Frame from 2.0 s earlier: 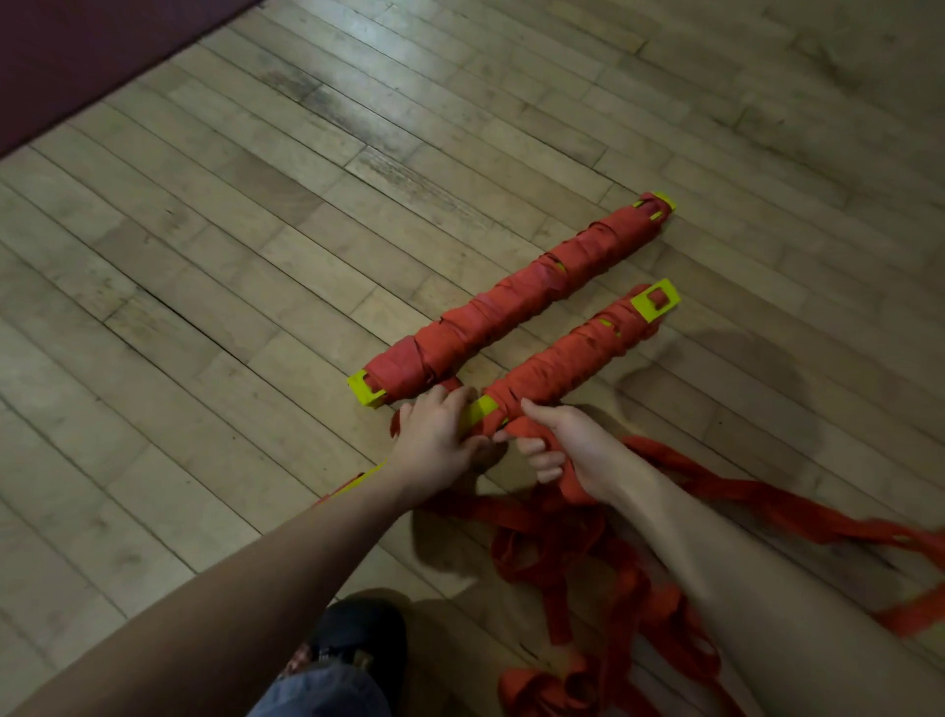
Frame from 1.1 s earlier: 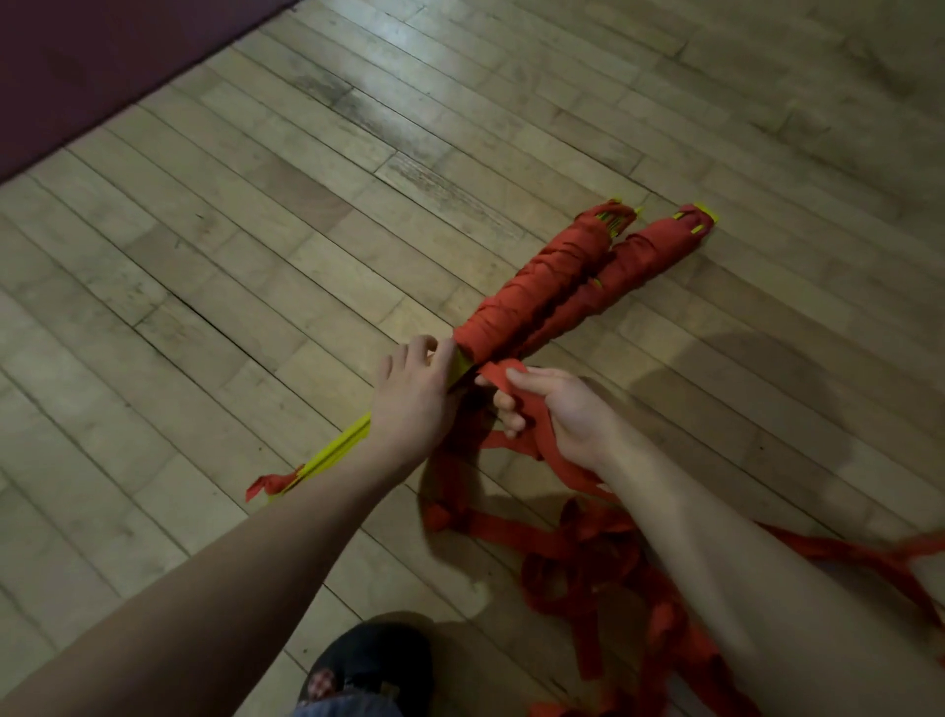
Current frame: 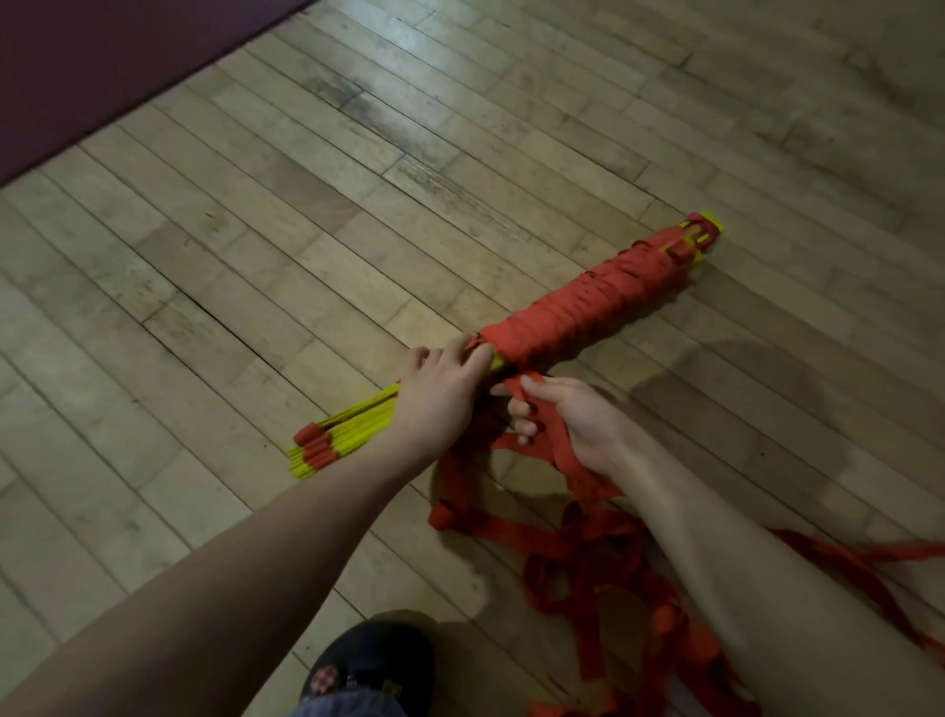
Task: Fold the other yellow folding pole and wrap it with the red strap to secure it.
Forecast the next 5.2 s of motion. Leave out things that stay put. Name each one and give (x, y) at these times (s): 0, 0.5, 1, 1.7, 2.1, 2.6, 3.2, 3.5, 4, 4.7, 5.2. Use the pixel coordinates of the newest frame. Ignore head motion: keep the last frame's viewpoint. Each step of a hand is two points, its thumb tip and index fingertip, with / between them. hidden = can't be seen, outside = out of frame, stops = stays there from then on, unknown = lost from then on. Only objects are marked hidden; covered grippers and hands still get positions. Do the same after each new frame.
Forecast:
yellow folding pole partly wrapped in red strap: (499, 352) (507, 382) (522, 401) (542, 390) (494, 318) (490, 350) (509, 394) (519, 409) (529, 421) stops
long red strap: (588, 503) (590, 511) (589, 530) (611, 542) (597, 515) (583, 514) (582, 527) (581, 537) (589, 547) (586, 549) (594, 551)
left hand: (472, 385)/(480, 357) (480, 403)/(462, 395) (480, 444)/(477, 411) (507, 434)/(491, 388) (451, 375)/(435, 340) (454, 397)/(457, 377) (462, 457)/(452, 412) (468, 451)/(460, 416) (477, 468)/(477, 435) (491, 447)/(493, 430) (510, 450)/(498, 394)
right hand: (515, 379)/(490, 391) (528, 398)/(510, 411) (536, 427)/(519, 438) (566, 415)/(541, 446) (521, 361)/(502, 383) (515, 379)/(495, 395) (524, 421)/(509, 427) (532, 437)/(517, 445) (548, 441)/(515, 475) (533, 450)/(511, 468) (544, 453)/(533, 474)

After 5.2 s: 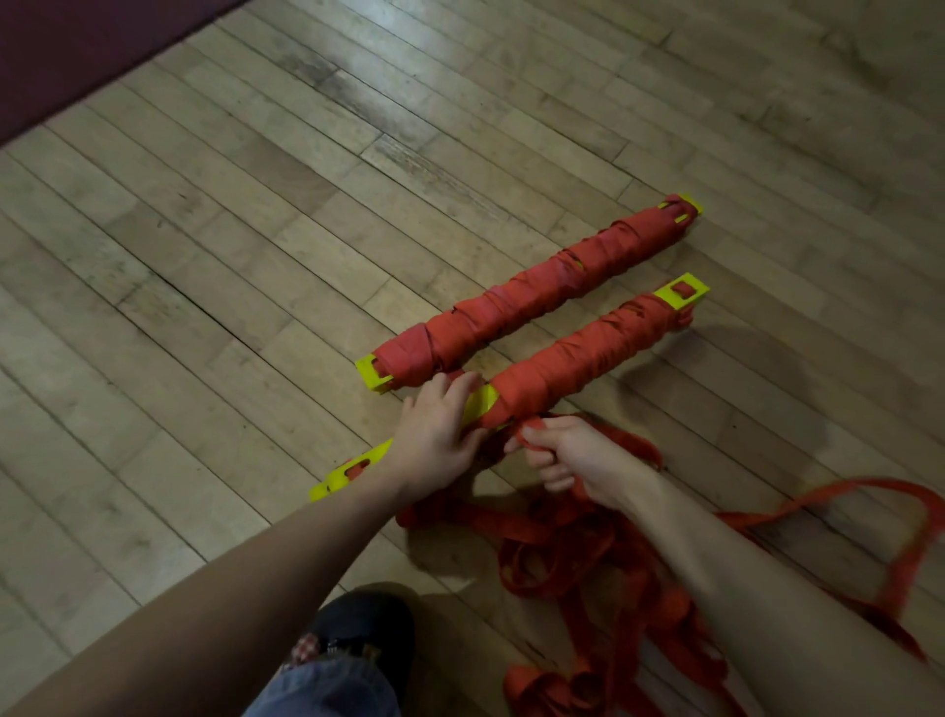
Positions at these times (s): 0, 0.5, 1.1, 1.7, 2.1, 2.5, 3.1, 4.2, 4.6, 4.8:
yellow folding pole partly wrapped in red strap: (511, 393) (517, 340) (512, 364) (526, 380) (519, 373) (525, 378) (531, 380) (519, 374) (510, 365) (510, 368)
long red strap: (569, 520) (592, 506) (589, 506) (589, 512) (589, 513) (590, 515) (592, 514) (594, 516) (584, 512) (584, 513)
left hand: (487, 426)/(476, 371) (503, 370)/(488, 327) (498, 409)/(479, 364) (503, 423)/(506, 382) (481, 425)/(466, 370) (489, 409)/(472, 372) (489, 414)/(473, 379) (483, 415)/(467, 354) (477, 420)/(462, 377) (479, 430)/(464, 383)
right hand: (521, 427)/(509, 448) (535, 355)/(532, 379) (513, 395)/(502, 414) (533, 410)/(525, 411) (527, 401)/(493, 424) (528, 405)/(498, 426) (528, 397)/(503, 421) (536, 398)/(514, 419) stops

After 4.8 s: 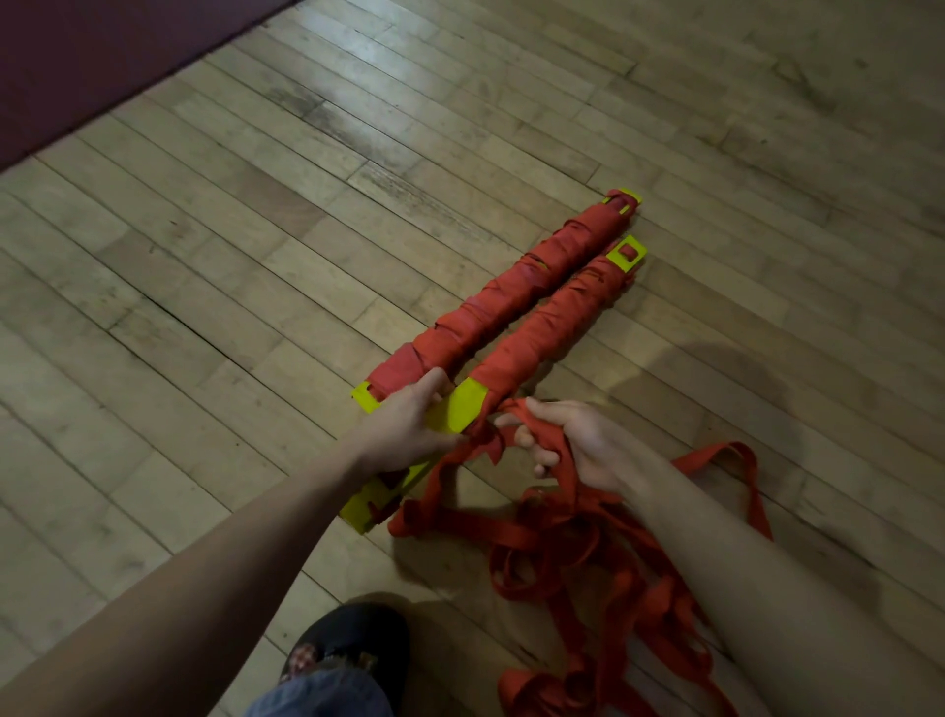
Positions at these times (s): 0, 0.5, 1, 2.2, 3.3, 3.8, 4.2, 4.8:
yellow folding pole partly wrapped in red strap: (495, 378) (508, 380) (496, 369) (524, 372) (554, 413) (536, 368) (540, 391) (561, 419)
long red strap: (569, 514) (567, 518) (570, 516) (570, 519) (584, 541) (575, 522) (572, 525) (582, 541)
left hand: (467, 438)/(452, 395) (463, 428)/(459, 376) (458, 425)/(449, 383) (466, 419)/(460, 386) (503, 465)/(501, 438) (478, 418)/(483, 373) (484, 443)/(479, 408) (511, 480)/(498, 436)
right hand: (521, 403)/(494, 425) (518, 416)/(499, 442) (517, 426)/(499, 445) (512, 421)/(493, 439) (533, 455)/(516, 476) (529, 420)/(503, 442) (527, 431)/(503, 454) (541, 462)/(522, 484)

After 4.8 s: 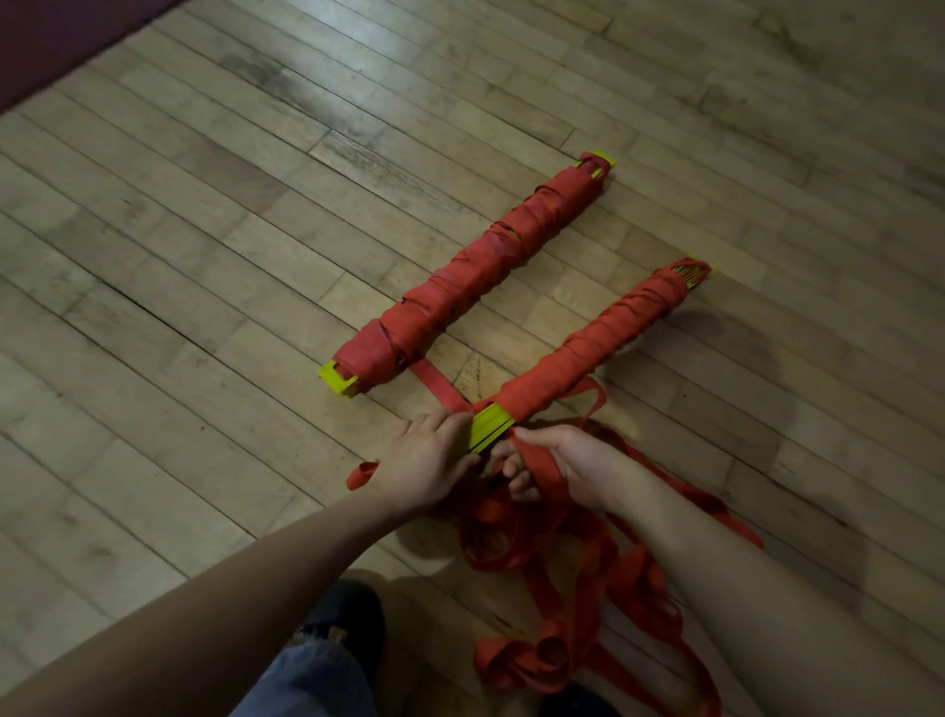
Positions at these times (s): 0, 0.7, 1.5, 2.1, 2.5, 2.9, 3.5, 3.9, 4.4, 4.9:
yellow folding pole partly wrapped in red strap: (532, 390) (512, 345) (525, 371) (538, 388) (550, 396) (550, 392) (494, 329) (503, 357) (500, 353) (507, 371)
long red strap: (552, 510) (531, 484) (541, 500) (539, 506) (542, 514) (545, 518) (531, 485) (536, 489) (527, 505) (528, 508)
left hand: (481, 453)/(469, 411) (438, 398)/(431, 371) (442, 425)/(433, 394) (455, 425)/(448, 400) (459, 456)/(465, 434) (474, 439)/(462, 406) (445, 374)/(422, 343) (450, 423)/(432, 381) (425, 438)/(423, 391) (445, 443)/(445, 402)
right hand: (511, 434)/(491, 457) (481, 392)/(463, 412) (501, 424)/(476, 444) (495, 438)/(471, 454) (494, 451)/(474, 473) (501, 430)/(489, 455) (475, 388)/(460, 412) (494, 398)/(476, 417) (478, 431)/(462, 449) (484, 436)/(465, 453)

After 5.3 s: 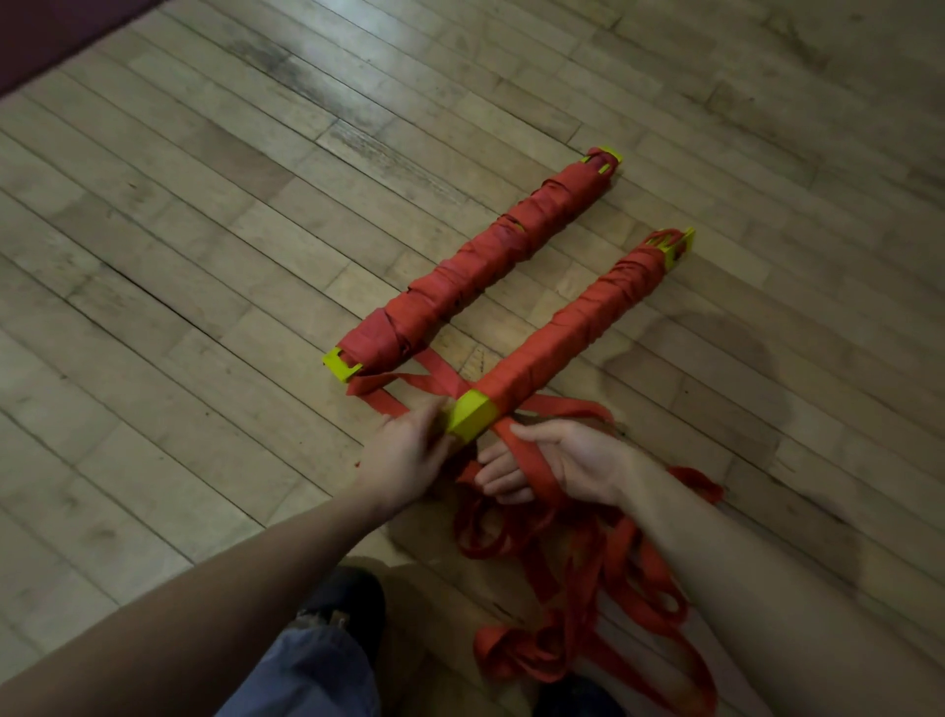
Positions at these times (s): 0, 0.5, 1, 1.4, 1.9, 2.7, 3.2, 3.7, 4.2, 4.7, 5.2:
yellow folding pole partly wrapped in red strap: (524, 370) (520, 333) (538, 360) (546, 370) (548, 372) (522, 334) (540, 354) (532, 332) (558, 361) (571, 370) (553, 352)
long red strap: (549, 510) (540, 489) (544, 503) (548, 503) (557, 508) (544, 487) (557, 509) (558, 493) (562, 501) (575, 509) (557, 497)
left hand: (454, 432)/(450, 392) (448, 398)/(450, 355) (459, 412)/(451, 385) (463, 433)/(449, 409) (463, 425)/(458, 397) (462, 392)/(457, 363) (485, 436)/(491, 390) (459, 393)/(450, 343) (482, 430)/(490, 406) (501, 445)/(497, 407) (481, 388)/(478, 363)
right hand: (502, 433)/(477, 466) (499, 407)/(476, 431) (503, 441)/(496, 455) (508, 433)/(496, 448) (525, 423)/(493, 449) (498, 403)/(479, 415) (522, 425)/(507, 443) (510, 415)/(493, 423) (515, 429)/(500, 438) (530, 430)/(517, 450) (511, 399)/(503, 421)

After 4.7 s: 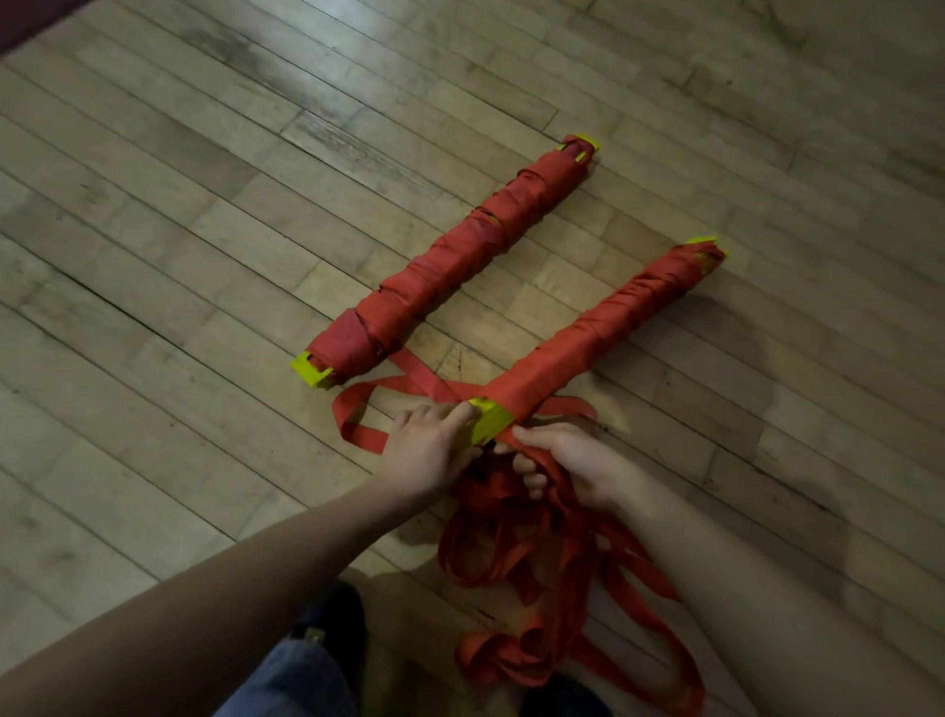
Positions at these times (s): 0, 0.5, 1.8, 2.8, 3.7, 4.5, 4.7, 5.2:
yellow folding pole partly wrapped in red strap: (549, 367) (529, 350) (508, 355) (499, 316) (513, 346) (513, 324) (522, 334) (536, 358)
long red strap: (555, 510) (537, 499) (516, 502) (521, 485) (527, 501) (517, 484) (519, 495) (532, 504)
left hand: (480, 446)/(475, 407) (456, 389)/(453, 363) (437, 434)/(438, 409) (420, 362)/(416, 321) (446, 425)/(457, 387) (413, 391)/(409, 359) (425, 410)/(423, 382) (452, 437)/(437, 401)
right hand: (508, 430)/(495, 451) (488, 399)/(480, 422) (466, 428)/(454, 441) (464, 368)/(442, 386) (474, 428)/(463, 436) (455, 399)/(437, 403) (464, 421)/(447, 426) (480, 437)/(463, 442)

